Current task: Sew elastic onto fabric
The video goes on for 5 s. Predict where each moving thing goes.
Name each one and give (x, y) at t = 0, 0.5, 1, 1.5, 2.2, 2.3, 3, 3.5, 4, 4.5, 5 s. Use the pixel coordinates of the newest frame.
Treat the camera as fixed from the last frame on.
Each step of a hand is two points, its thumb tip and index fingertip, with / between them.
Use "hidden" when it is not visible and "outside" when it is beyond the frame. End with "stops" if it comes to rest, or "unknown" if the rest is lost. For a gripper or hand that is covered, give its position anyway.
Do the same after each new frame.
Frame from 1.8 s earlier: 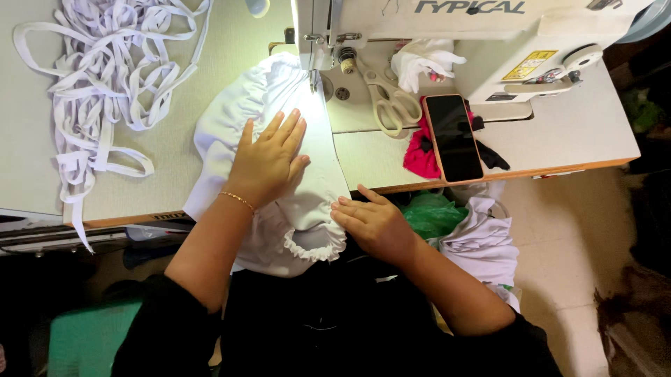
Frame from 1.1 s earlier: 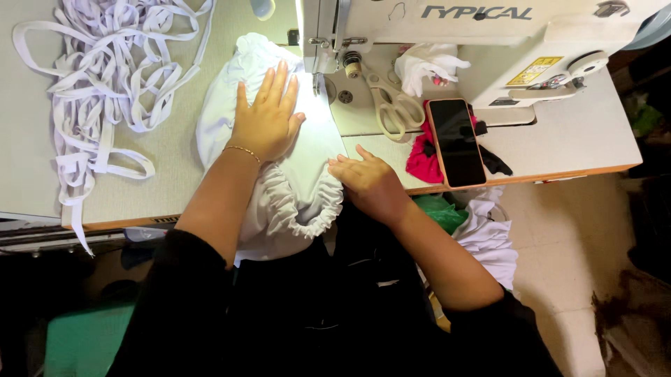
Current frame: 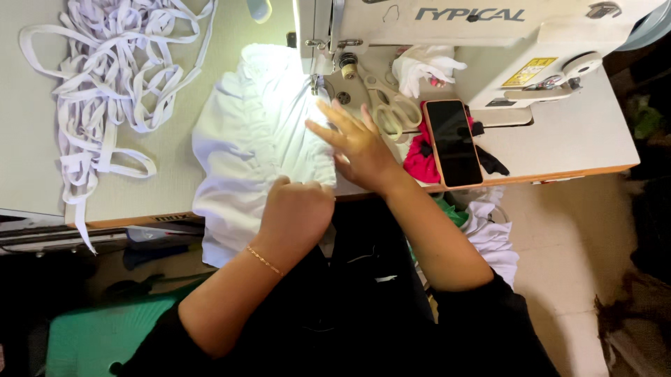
white garment with gathered elastic waistband: (264, 152) (268, 163) (264, 163) (262, 163) (264, 161) (264, 161) (263, 165) (259, 155) (256, 144) (251, 137) (249, 136)
left hand: (320, 204)/(319, 209) (283, 154)/(281, 124) (314, 165)/(304, 127) (329, 189)/(343, 160) (328, 177)/(333, 144) (333, 184)/(343, 152) (315, 168)/(311, 132) (311, 148)/(308, 113) (307, 123)/(300, 89) (299, 99)/(290, 70) (307, 185)/(300, 186)
right hand: (334, 153)/(309, 130) (342, 232)/(329, 227) (337, 246)/(326, 238) (335, 248)/(326, 239) (335, 246)/(325, 240) (333, 247)/(323, 240) (337, 254)/(325, 244) (345, 221)/(333, 214) (338, 186)/(326, 179) (342, 161)/(319, 152) (323, 143)/(312, 134)

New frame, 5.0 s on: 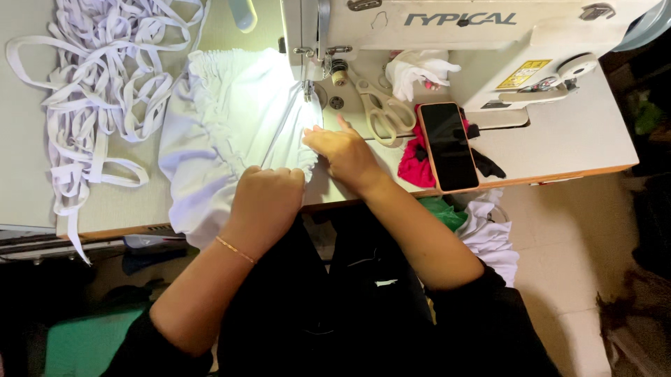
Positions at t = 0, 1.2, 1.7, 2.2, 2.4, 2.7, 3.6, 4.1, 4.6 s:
white garment with gathered elastic waistband: (239, 141) (242, 162) (240, 156) (235, 144) (233, 140) (230, 137) (252, 151) stops
left hand: (299, 190)/(292, 191) (294, 164)/(291, 130) (292, 146)/(292, 113) (290, 121)/(285, 86) (288, 109)/(282, 75) (288, 103)/(278, 70) (321, 162)/(308, 132) (289, 168)/(290, 133) (282, 179)/(305, 149)
right hand: (315, 147)/(304, 138) (320, 239)/(310, 230) (323, 211)/(315, 204) (325, 175)/(316, 173) (327, 161)/(315, 160) (326, 146)/(312, 146) (334, 218)/(320, 207) (325, 225)/(312, 215) (313, 225)/(308, 215)

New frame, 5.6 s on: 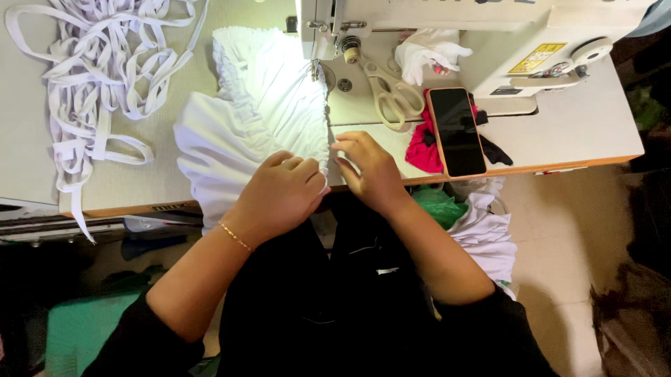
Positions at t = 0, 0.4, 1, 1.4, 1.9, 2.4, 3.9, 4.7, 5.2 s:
white garment with gathered elastic waistband: (258, 131) (263, 140) (268, 160) (265, 158) (266, 152) (268, 154) (245, 128) (267, 147) (265, 150)
left hand: (326, 187)/(310, 187) (319, 204)/(305, 212) (334, 254)/(326, 257) (312, 171)/(307, 132) (332, 162)/(320, 121) (319, 159)/(311, 121) (297, 94)/(290, 80) (335, 172)/(331, 144) (295, 188)/(323, 163)
right hand: (335, 161)/(331, 150) (345, 146)/(339, 149) (327, 222)/(324, 217) (327, 229)/(321, 219) (321, 221)/(319, 214) (328, 227)/(324, 218) (340, 138)/(314, 127) (346, 218)/(336, 212) (333, 232)/(329, 225)

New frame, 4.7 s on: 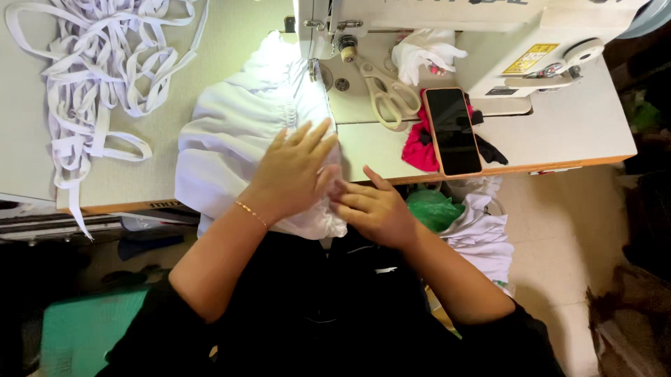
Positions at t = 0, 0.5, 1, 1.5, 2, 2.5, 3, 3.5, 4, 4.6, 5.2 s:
white garment with gathered elastic waistband: (262, 145) (260, 148) (260, 146) (262, 149) (263, 151) (261, 148) (259, 146) (254, 139) (248, 131) (245, 124) (263, 136)
left hand: (330, 170)/(325, 142) (290, 186)/(318, 161) (327, 225)/(315, 221) (332, 232)/(321, 236) (340, 203)/(333, 166) (311, 190)/(314, 146) (307, 182)/(308, 143) (299, 155)/(305, 118) (292, 127)/(297, 89) (302, 122)/(280, 116) (332, 165)/(330, 139)
right hand: (340, 215)/(330, 209) (327, 229)/(323, 222) (329, 168)/(322, 147) (334, 170)/(322, 172) (333, 222)/(334, 219) (324, 221)/(319, 213) (323, 222)/(320, 214) (328, 192)/(321, 184) (326, 162)/(319, 153) (323, 130)/(311, 118) (336, 193)/(324, 187)

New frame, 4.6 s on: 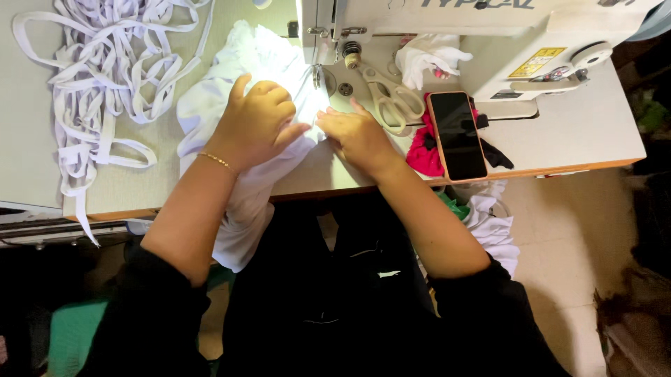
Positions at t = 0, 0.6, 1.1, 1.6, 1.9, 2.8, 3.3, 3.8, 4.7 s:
white garment with gathered elastic waistband: (250, 130) (268, 143) (270, 154) (270, 153) (267, 154) (264, 144) (269, 146) (268, 145) (268, 151)
left hand: (306, 128)/(284, 122) (336, 172)/(335, 145) (295, 187)/(304, 154) (324, 194)/(333, 157) (335, 187)/(331, 149) (319, 191)/(316, 184) (334, 193)/(333, 196) (348, 194)/(341, 186) (322, 177)/(321, 138)
right hand: (327, 135)/(316, 123) (341, 199)/(329, 194) (330, 246)/(322, 235) (326, 243)/(320, 230) (323, 236)/(318, 227) (351, 138)/(345, 125) (339, 130)/(337, 118) (336, 175)/(324, 170) (327, 241)/(317, 228)

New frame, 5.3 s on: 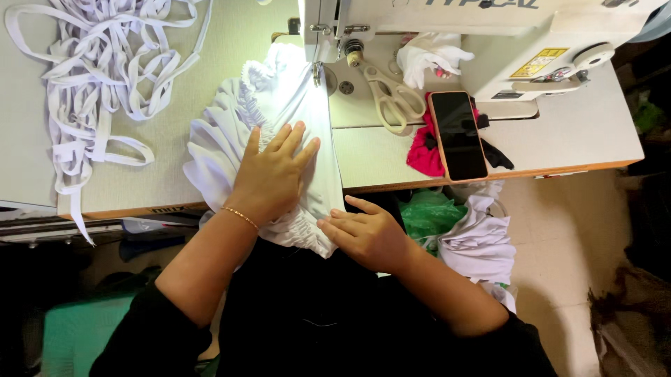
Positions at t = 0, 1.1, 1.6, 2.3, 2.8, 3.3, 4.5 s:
white garment with gathered elastic waistband: (266, 150) (260, 133) (257, 119) (257, 123) (266, 121) (251, 111) (261, 124)
left hand: (300, 175)/(316, 138) (290, 119)/(303, 93) (285, 93)/(297, 69) (282, 121)/(272, 113) (245, 63)/(230, 44) (233, 58)/(225, 52) (257, 62)/(250, 63)
right hand: (328, 234)/(318, 225) (338, 183)/(327, 177) (344, 155)/(323, 151) (339, 147)/(321, 135) (341, 146)/(319, 134) (307, 120)/(276, 100) (291, 81)/(299, 87)

